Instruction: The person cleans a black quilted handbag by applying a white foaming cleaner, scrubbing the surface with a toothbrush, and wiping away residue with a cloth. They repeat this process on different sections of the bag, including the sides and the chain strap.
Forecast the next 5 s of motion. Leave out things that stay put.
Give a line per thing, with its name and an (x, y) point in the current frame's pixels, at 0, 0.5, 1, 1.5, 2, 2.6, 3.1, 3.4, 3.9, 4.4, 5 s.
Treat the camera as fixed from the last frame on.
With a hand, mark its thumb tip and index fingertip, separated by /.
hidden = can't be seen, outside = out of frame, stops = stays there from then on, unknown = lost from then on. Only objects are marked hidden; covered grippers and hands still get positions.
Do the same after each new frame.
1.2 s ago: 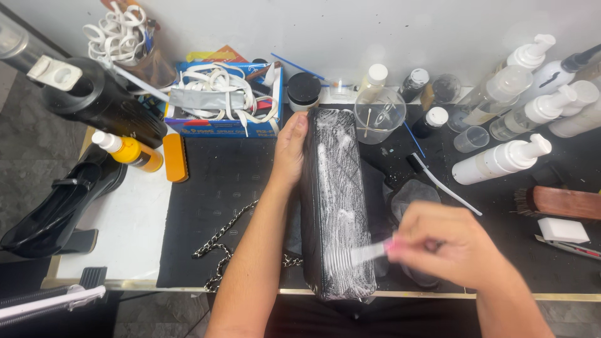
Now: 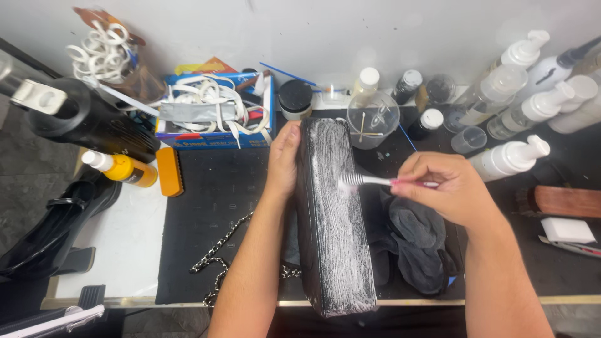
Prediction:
black quilted handbag with chain strap: (335, 216) (330, 215) (327, 216) (329, 213) (329, 212) (329, 214) (326, 208) (331, 212) (334, 210) (335, 211) (338, 214)
gray and blue microfiber cloth: (419, 242) (419, 242) (419, 242) (470, 200) (321, 143) (330, 199) (336, 277) (373, 307) (353, 302) (349, 200) (376, 273)
left hand: (293, 125)/(313, 120) (290, 124)/(310, 124) (286, 126)/(307, 129) (287, 124)/(308, 125) (288, 122)/(305, 118) (290, 126)/(306, 125) (290, 125)/(307, 127) (294, 126)/(309, 125) (298, 125)/(312, 122) (303, 125)/(313, 126) (316, 129)/(321, 132)
right hand: (398, 187)/(404, 183) (405, 185)/(411, 180) (407, 259)/(417, 222) (490, 224)/(493, 184) (334, 148)/(305, 101) (358, 247)/(314, 212) (378, 335)/(351, 326) outside/(416, 332) (346, 331)/(352, 316) (337, 198)/(352, 167) (341, 313)/(374, 265)

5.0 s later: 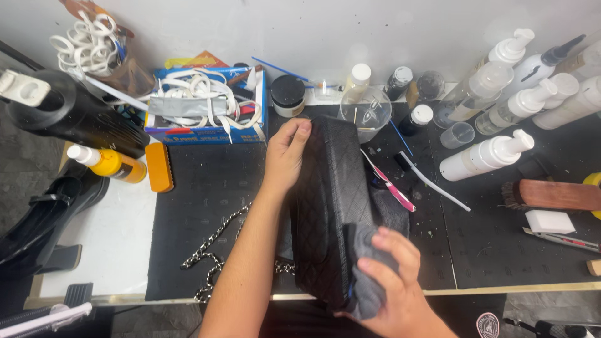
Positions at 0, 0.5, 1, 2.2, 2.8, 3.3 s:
black quilted handbag with chain strap: (331, 210) (323, 214) (351, 205) (330, 190) (329, 182) (334, 172)
gray and blue microfiber cloth: (368, 268) (410, 277) (472, 182) (402, 117) (396, 111) (400, 106)
left hand: (308, 125)/(313, 128) (333, 138)/(330, 134) (321, 189)/(320, 190) (360, 263)/(339, 231) (377, 227)/(378, 204) (383, 215)/(378, 215)
right hand: (335, 309)/(366, 260) (365, 275)/(430, 235) (449, 178)/(494, 141) (393, 109)/(397, 91) (391, 102)/(394, 86) (395, 106)/(401, 91)

